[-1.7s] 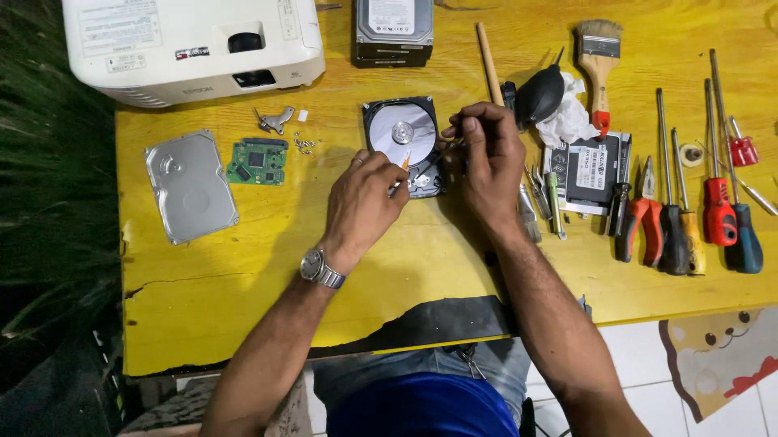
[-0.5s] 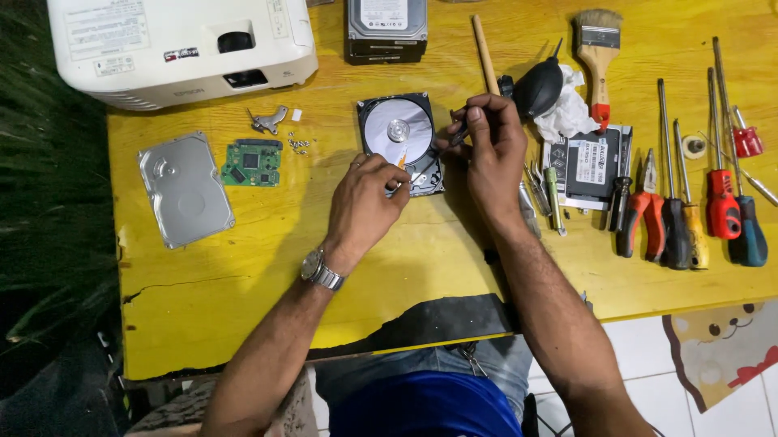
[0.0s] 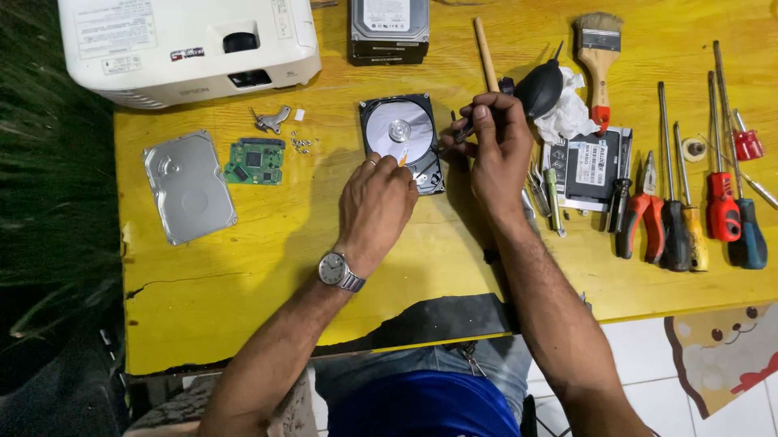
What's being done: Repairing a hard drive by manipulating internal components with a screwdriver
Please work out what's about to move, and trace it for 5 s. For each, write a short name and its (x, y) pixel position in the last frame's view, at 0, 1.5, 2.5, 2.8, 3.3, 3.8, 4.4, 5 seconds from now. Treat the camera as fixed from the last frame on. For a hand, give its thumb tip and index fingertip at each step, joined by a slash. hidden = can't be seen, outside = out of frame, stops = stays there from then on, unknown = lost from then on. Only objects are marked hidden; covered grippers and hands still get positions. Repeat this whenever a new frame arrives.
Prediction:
thin screwdriver with translucent dark blue handle: (457, 137) (453, 135) hidden hidden hidden (440, 122) (393, 98) (431, 107)
left hand: (411, 184)/(406, 182) (303, 123)/(310, 121) (360, 145)/(361, 144) (363, 148)/(365, 148) (373, 157)/(371, 158) (361, 147)/(367, 130) (370, 163)/(377, 132) (374, 177)/(385, 140)
right hand: (484, 108)/(478, 100) (505, 95)/(502, 84) (461, 131)/(467, 118) (464, 129)/(467, 113) (460, 133)/(467, 129) (466, 142)/(478, 130) (456, 126)/(473, 106) (453, 123)/(465, 106)

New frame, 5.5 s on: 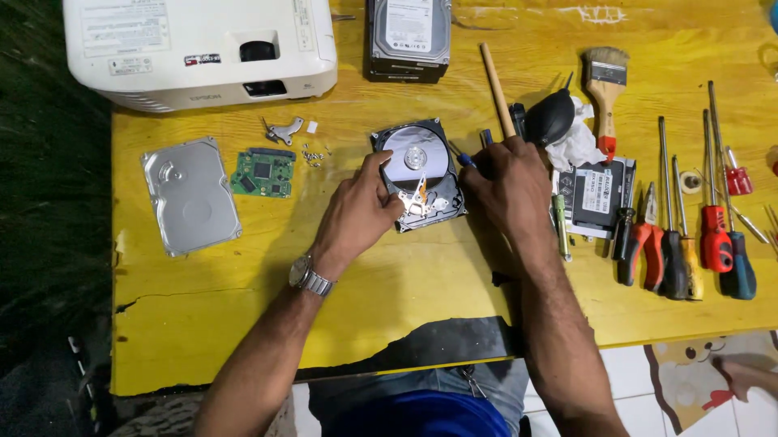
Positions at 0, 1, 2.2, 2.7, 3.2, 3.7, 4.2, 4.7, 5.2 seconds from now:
small screwdriver with solid blue handle: (466, 160) (451, 173) hidden (438, 171) (456, 191) (459, 198) (457, 200) (449, 202) (448, 200)
left hand: (392, 199)/(388, 157) (409, 203)/(413, 194) (407, 205)/(406, 205) (408, 203)/(413, 200) stops
right hand: (466, 172)/(486, 162) (434, 177)/(447, 169) (424, 196)/(404, 163) (437, 180)/(429, 146) (468, 197)/(474, 181) (468, 202)/(477, 189) (456, 204)/(466, 190) (463, 208)/(465, 202) (467, 205)/(466, 200)

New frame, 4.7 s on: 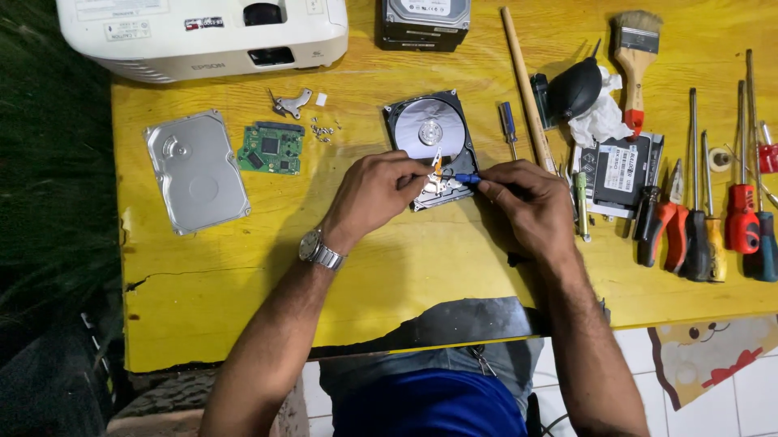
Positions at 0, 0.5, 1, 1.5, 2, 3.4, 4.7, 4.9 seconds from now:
small screwdriver with solid blue handle: (466, 178) (465, 175) (465, 172) (464, 166) (461, 153) (444, 149) (449, 204) (447, 204)
right hand: (479, 184)/(482, 179) (483, 182)/(483, 176) (481, 178)/(483, 174) (487, 172)/(486, 171) (483, 151)/(484, 146) (467, 141)/(453, 132) (451, 214)/(463, 216) (444, 214)/(458, 218)

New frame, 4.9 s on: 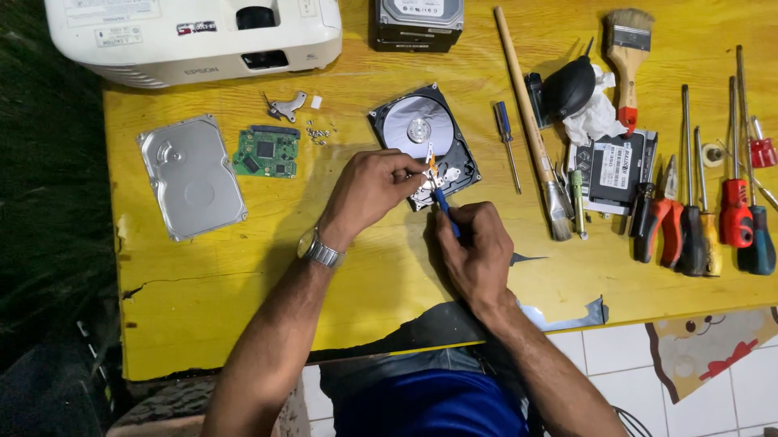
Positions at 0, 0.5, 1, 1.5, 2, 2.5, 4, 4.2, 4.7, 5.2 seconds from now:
small screwdriver with solid blue handle: (444, 204) (431, 203) (442, 190) (460, 172) (441, 148) (425, 147) (461, 203) (444, 199) (438, 198) (448, 187)
right hand: (442, 214)/(455, 217) (424, 219)/(436, 206) (447, 218)/(448, 209) (500, 185)/(479, 175) (463, 137)/(436, 139) (438, 127)/(403, 133) (465, 218)/(468, 213) (447, 215)/(450, 210) (439, 214)/(444, 211) (462, 203)/(462, 195)

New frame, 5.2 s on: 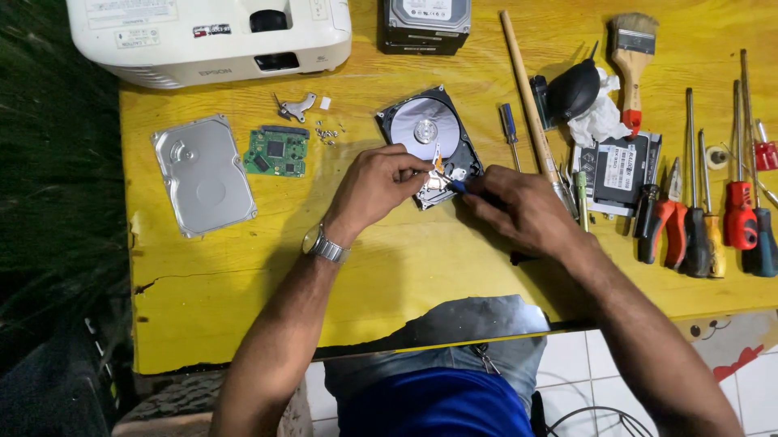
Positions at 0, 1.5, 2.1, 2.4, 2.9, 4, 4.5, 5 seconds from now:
small screwdriver with solid blue handle: (457, 186) (442, 133) (474, 143) (471, 146) (446, 153) hidden hidden hidden
right hand: (471, 201)/(470, 194) (436, 149)/(432, 143) (461, 153)/(466, 137) (458, 156)/(466, 143) (436, 167)/(432, 151) (452, 163)/(446, 153) (455, 170)/(442, 153) (453, 180)/(444, 155)

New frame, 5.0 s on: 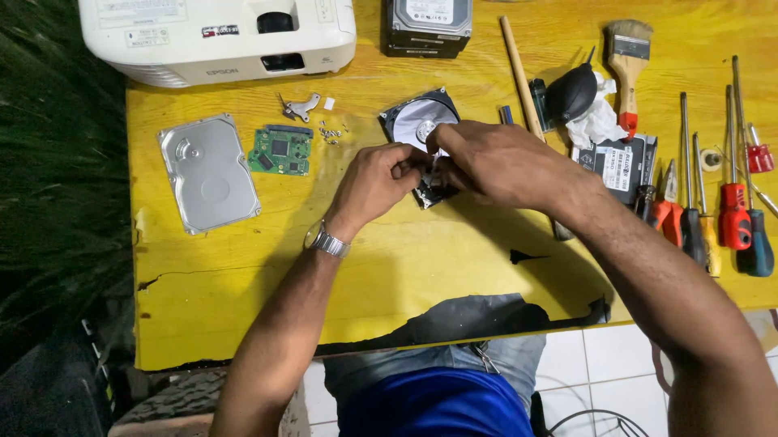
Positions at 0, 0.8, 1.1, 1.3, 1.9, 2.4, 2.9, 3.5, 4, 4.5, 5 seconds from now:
small screwdriver with solid blue handle: hidden hidden hidden hidden hidden hidden (468, 162) (519, 134) (505, 138) (512, 148) (512, 148)
left hand: (419, 174)/(423, 166) (425, 178)/(424, 173) (427, 178)/(427, 174) (428, 177)/(426, 174) (427, 177)/(425, 170) (427, 176)/(427, 168) (424, 174)/(431, 166) (421, 167)/(431, 159) (411, 157)/(421, 149) (424, 182)/(423, 175) (432, 189)/(426, 175)
right hand: (454, 176)/(445, 152) (448, 175)/(448, 152) (449, 165)/(445, 149) (440, 173)/(445, 154) (457, 172)/(449, 148) (445, 178)/(453, 149) (465, 175)/(464, 159) (520, 144)/(534, 140) (504, 155)/(517, 153) (445, 196)/(452, 186) (451, 190)/(451, 184)

